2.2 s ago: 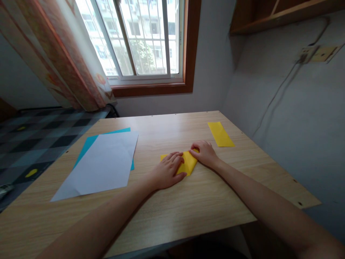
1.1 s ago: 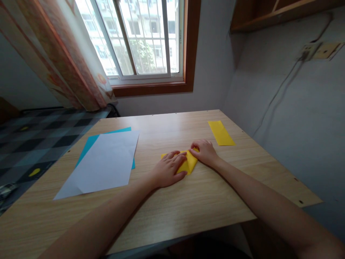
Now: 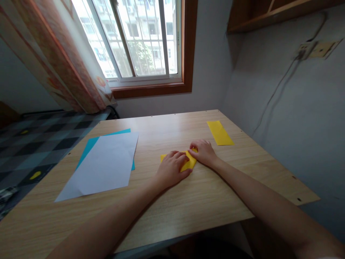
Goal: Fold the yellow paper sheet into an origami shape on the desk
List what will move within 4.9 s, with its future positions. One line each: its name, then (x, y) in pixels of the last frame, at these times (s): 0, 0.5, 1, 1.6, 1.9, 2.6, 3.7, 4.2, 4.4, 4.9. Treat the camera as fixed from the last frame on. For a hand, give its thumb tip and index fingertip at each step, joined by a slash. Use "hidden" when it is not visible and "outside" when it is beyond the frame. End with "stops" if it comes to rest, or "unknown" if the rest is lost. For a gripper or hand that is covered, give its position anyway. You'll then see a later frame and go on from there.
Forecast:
yellow origami paper: (184, 160) (185, 159) (185, 160) (186, 159) (185, 159) (185, 159) (183, 159) (177, 154) (176, 152) (180, 146)
right hand: (190, 150)/(192, 151) (193, 161)/(193, 140) (192, 164)/(195, 140) (204, 147)/(209, 134) (207, 142)/(211, 130) (193, 159)/(197, 137) (198, 163)/(189, 155) (196, 161)/(193, 159) (193, 160)/(196, 162) (196, 148)/(199, 126)

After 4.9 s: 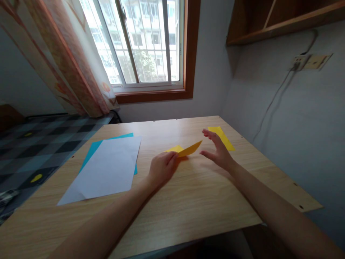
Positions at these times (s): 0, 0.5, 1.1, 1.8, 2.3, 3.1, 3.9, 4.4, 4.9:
yellow origami paper: (182, 151) (182, 149) (191, 164) (188, 159) (187, 159) (190, 168) stops
left hand: (178, 156)/(180, 159) (170, 148)/(171, 151) (176, 163)/(176, 158) (180, 168)/(179, 157) (180, 168)/(178, 157) (190, 178)/(189, 167) (190, 178)/(190, 166) (190, 178)/(193, 164) (190, 178)/(193, 164)
right hand: (198, 153)/(202, 132) (195, 156)/(191, 151) (201, 160)/(197, 149) (209, 159)/(201, 158) (205, 159)/(201, 159) (197, 159)/(199, 160) (194, 158)/(196, 159) stops

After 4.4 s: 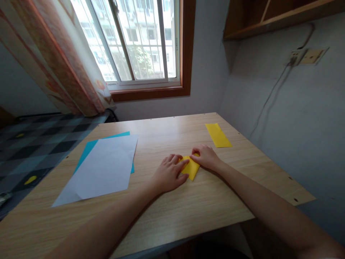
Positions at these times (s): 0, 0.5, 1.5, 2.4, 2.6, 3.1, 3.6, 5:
yellow origami paper: (188, 166) (188, 166) (182, 160) stops
left hand: (188, 176)/(190, 162) (188, 176)/(190, 162) (185, 169)/(186, 160) (184, 171)/(183, 157) stops
right hand: (191, 156)/(193, 157) (191, 156)/(193, 157) (187, 162)/(187, 161) (195, 153)/(197, 147) (198, 149)/(200, 145) (193, 149)/(195, 145) (193, 152)/(196, 145) (197, 149)/(195, 147)

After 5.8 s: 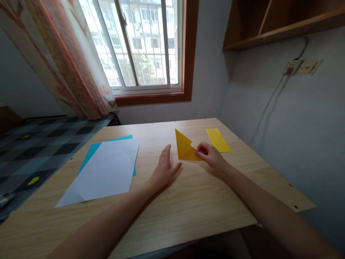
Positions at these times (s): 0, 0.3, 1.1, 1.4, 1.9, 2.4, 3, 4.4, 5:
yellow origami paper: (185, 149) (177, 148) (176, 156) (177, 156) (181, 157) stops
left hand: (181, 163)/(173, 145) (182, 159)/(177, 146) (178, 156)/(177, 148) (179, 157)/(178, 149) (181, 158)/(179, 146) (181, 159)/(176, 155) (180, 156)/(180, 159) (178, 155)/(183, 157) (182, 158)/(177, 162)
right hand: (196, 153)/(199, 154) (192, 157)/(193, 159) (184, 166)/(187, 164) (183, 167)/(186, 164) (184, 165)/(187, 164) (182, 168)/(184, 163) (185, 164)/(187, 163) (186, 165)/(187, 165) (188, 166)/(181, 155)

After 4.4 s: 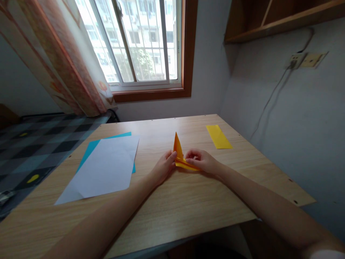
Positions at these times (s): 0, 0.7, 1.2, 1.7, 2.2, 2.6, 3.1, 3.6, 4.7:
yellow origami paper: (180, 155) (180, 153) (183, 148) (188, 151) (188, 155) (190, 160) (190, 151) (190, 150) (183, 151)
left hand: (177, 152)/(182, 153) (181, 154)/(177, 158) (183, 159)/(179, 157) (178, 153)/(175, 143) (181, 157)/(182, 154) (181, 157)/(179, 147) (192, 172)/(183, 145) (191, 170)/(181, 143) (182, 160)/(184, 144)
right hand: (186, 161)/(187, 162) (188, 163)/(181, 152) (186, 157)/(183, 154) (191, 150)/(188, 146) (189, 157)/(185, 152) (187, 162)/(182, 156) (190, 155)/(187, 148) (190, 156)/(186, 150) (186, 155)/(184, 140)

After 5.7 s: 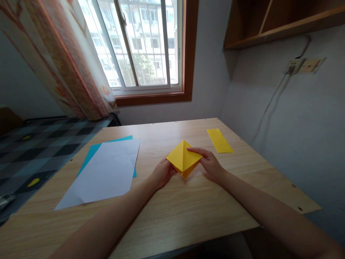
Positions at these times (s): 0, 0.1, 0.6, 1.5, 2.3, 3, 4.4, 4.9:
yellow origami paper: (184, 158) (184, 158) (187, 162) (177, 171) (184, 180) (181, 175) (187, 155) (186, 157)
left hand: (179, 157)/(182, 155) (179, 158)/(182, 154) (176, 154)/(186, 156) (173, 152)/(172, 159) (182, 159)/(180, 167) (177, 154)/(176, 162) (182, 159)/(180, 161) (184, 162)/(184, 162)
right hand: (195, 158)/(188, 150) (196, 158)/(189, 150) (197, 159)/(191, 156) (191, 162)/(189, 161) (185, 162)/(185, 167) (187, 160)/(190, 166) (195, 151)/(195, 152) (193, 154)/(191, 155)

